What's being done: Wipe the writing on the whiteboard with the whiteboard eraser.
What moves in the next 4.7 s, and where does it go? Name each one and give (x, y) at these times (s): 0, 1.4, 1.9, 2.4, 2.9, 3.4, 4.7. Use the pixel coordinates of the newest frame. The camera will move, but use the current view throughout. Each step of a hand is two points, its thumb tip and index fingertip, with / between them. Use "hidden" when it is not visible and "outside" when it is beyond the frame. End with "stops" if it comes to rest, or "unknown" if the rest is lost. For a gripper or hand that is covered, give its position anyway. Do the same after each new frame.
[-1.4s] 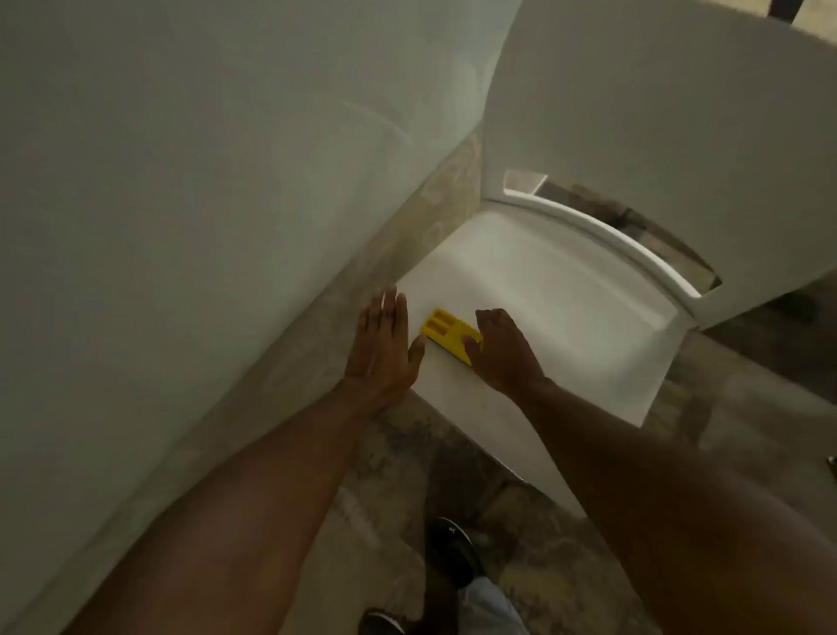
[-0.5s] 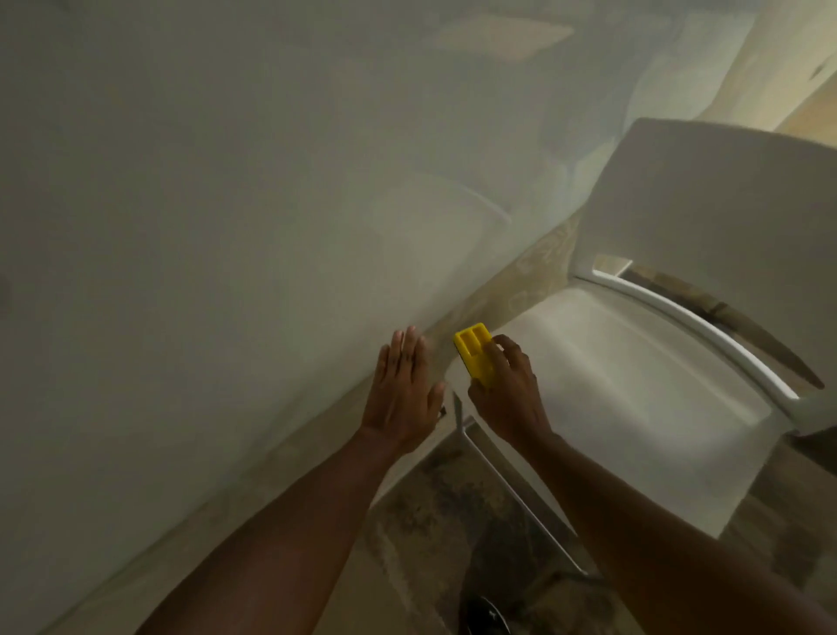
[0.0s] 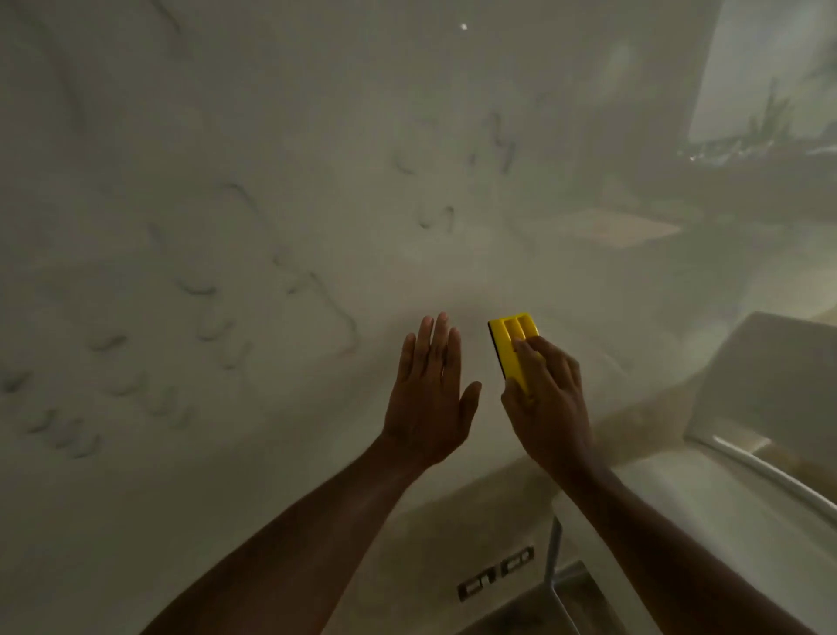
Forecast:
yellow whiteboard eraser: (518, 351) outside outside outside hidden outside outside
left hand: (476, 378)/(449, 327) outside outside outside outside outside outside
right hand: (508, 382)/(518, 341) outside outside outside unknown

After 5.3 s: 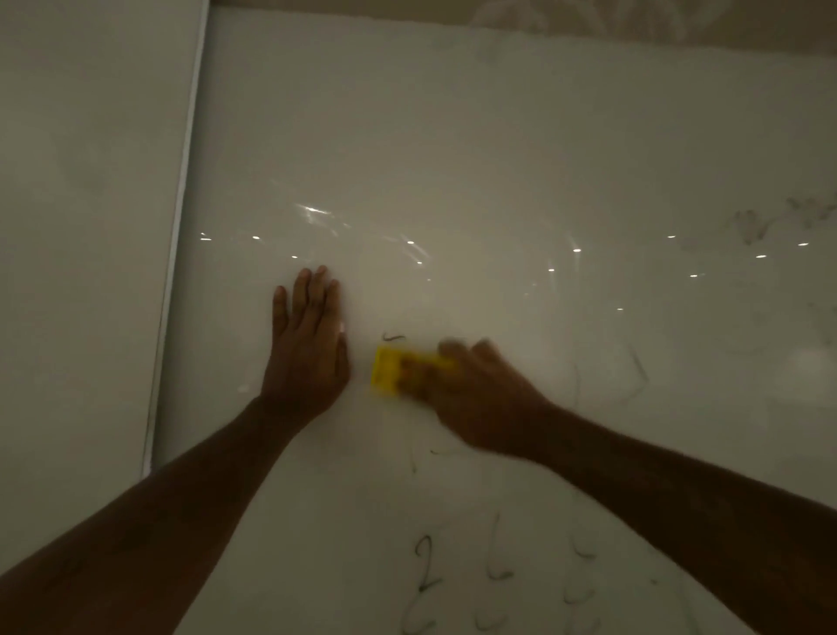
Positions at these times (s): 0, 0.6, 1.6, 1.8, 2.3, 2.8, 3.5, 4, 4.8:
yellow whiteboard eraser: (412, 374) (550, 332) (484, 420) (668, 345) outside outside (782, 215) (749, 269) outside
left hand: (336, 326)/(331, 284) (351, 333)/(340, 291) (413, 322)/(398, 279) (451, 326)/(439, 283) (607, 294)/(586, 254) (638, 277)/(615, 237) (627, 279)/(609, 239) (627, 286)/(610, 246) (730, 281)/(702, 242)
right hand: (440, 394)/(397, 373) (535, 374)/(537, 316) (498, 452)/(462, 416) (641, 383)/(661, 326) outside outside (770, 256)/(769, 203) (752, 311)/(733, 261) outside

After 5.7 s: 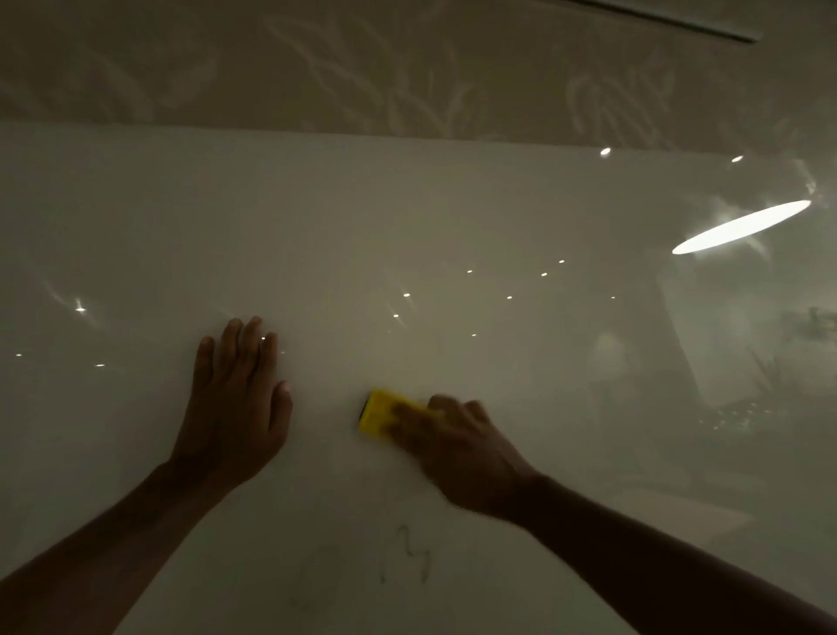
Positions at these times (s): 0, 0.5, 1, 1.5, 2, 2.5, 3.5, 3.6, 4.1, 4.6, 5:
yellow whiteboard eraser: (399, 419) (384, 535) (378, 593) (414, 515) (358, 506) outside outside outside outside outside outside
left hand: (281, 381)/(265, 342) (295, 407)/(281, 361) (287, 458)/(271, 407) (238, 518)/(239, 455) (170, 544)/(183, 476) (166, 565)/(178, 493) (13, 581)/(40, 509) outside outside outside outside
right hand: (419, 450)/(381, 416) (402, 573)/(363, 545) outside/(359, 594) (407, 567)/(403, 504) (345, 560)/(343, 494) outside outside outside outside outside outside

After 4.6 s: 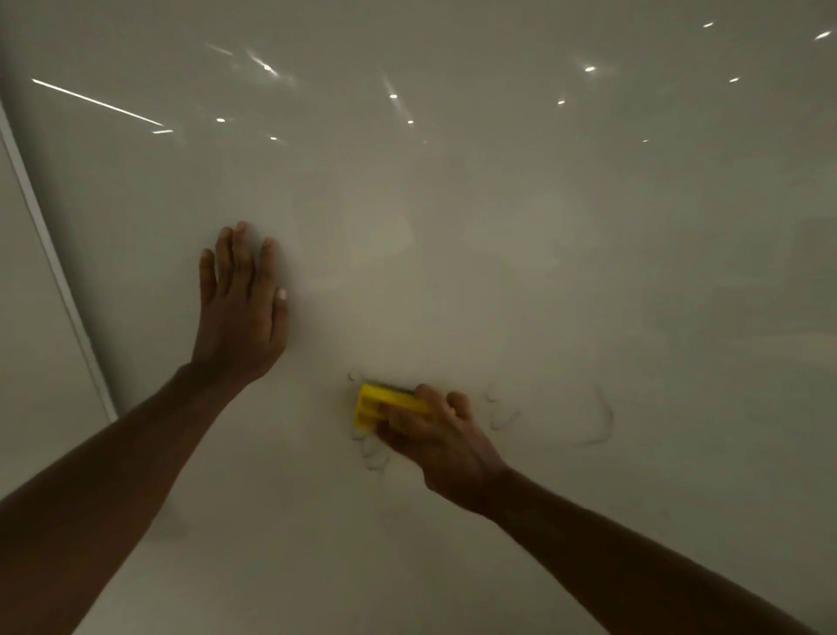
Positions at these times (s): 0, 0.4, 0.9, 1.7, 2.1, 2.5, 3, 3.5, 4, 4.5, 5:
yellow whiteboard eraser: (392, 410) (397, 286) (415, 329) (457, 432) (545, 345) (552, 500) (586, 491) (612, 396) (464, 482) (457, 335) (506, 51)
left hand: (275, 286)/(263, 238) (267, 298)/(250, 254) (294, 338)/(279, 294) (332, 367)/(316, 324) (374, 347)/(357, 302) (413, 351)/(396, 306) (429, 348)/(408, 304) (362, 328)/(340, 285) (309, 313)/(288, 272) (255, 257)/(228, 214) (256, 247)/(230, 204)
right hand: (426, 441)/(376, 420) (410, 334)/(374, 282) (434, 374)/(397, 328) (479, 467)/(441, 437) (562, 384)/(525, 343) (584, 508)/(535, 503) (620, 514)/(564, 492) (592, 437)/(604, 391) (486, 513)/(437, 483) (441, 358)/(424, 326) (479, 112)/(484, 22)

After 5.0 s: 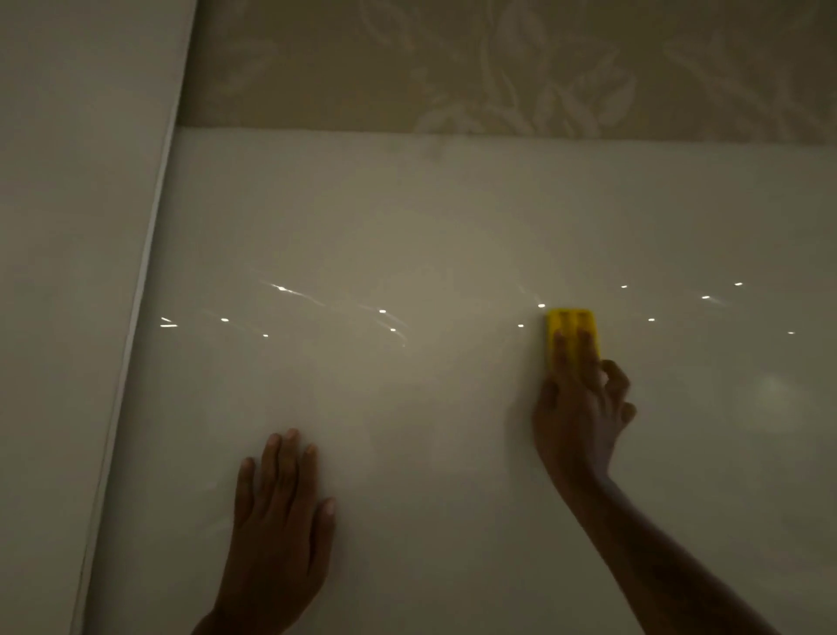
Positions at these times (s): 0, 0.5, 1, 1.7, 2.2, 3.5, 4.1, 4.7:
yellow whiteboard eraser: (573, 348) (574, 256) (304, 292) (562, 389) (834, 440) (753, 400) outside outside
left hand: (326, 498)/(305, 447) (323, 442)/(305, 397) (320, 448)/(294, 398) (410, 454)/(387, 408) (533, 455)/(504, 408) (582, 448)/(550, 402) (542, 493)/(518, 439) (533, 536)/(515, 479)
right hand: (553, 386)/(552, 328) (560, 286)/(567, 233) (324, 328)/(276, 292) (566, 432)/(547, 381) (804, 469)/(828, 428) (776, 431)/(741, 399) outside outside

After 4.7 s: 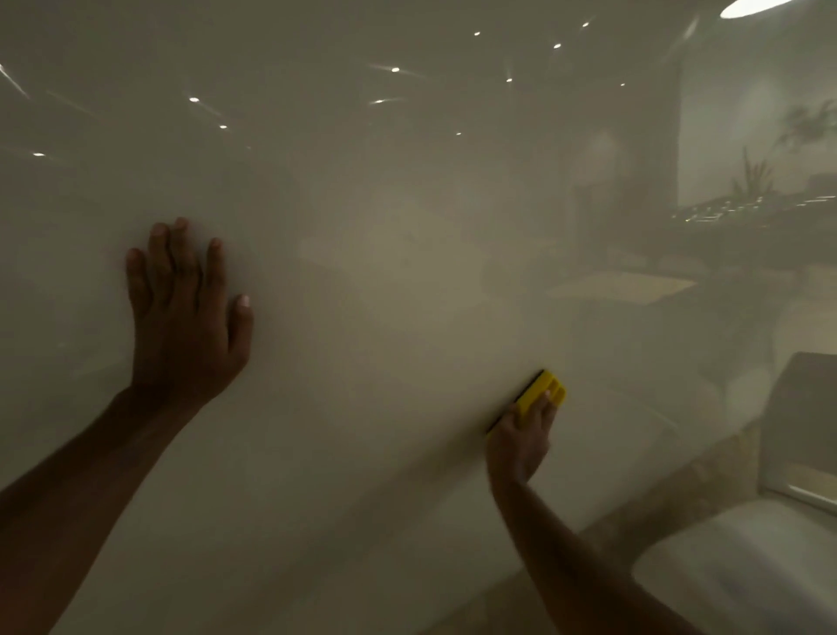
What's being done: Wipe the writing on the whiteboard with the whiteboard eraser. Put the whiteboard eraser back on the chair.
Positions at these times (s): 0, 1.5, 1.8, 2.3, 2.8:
yellow whiteboard eraser: (534, 399) (615, 338) (685, 469) (761, 566) (731, 574)
left hand: (238, 290)/(210, 240) (494, 316)/(474, 276) (601, 423)/(585, 382) (706, 540)/(682, 502) (695, 578)/(667, 550)
right hand: (510, 412)/(542, 386) (606, 367)/(617, 331) (689, 500)/(681, 460) (770, 593)/(753, 549) (740, 602)/(717, 565)

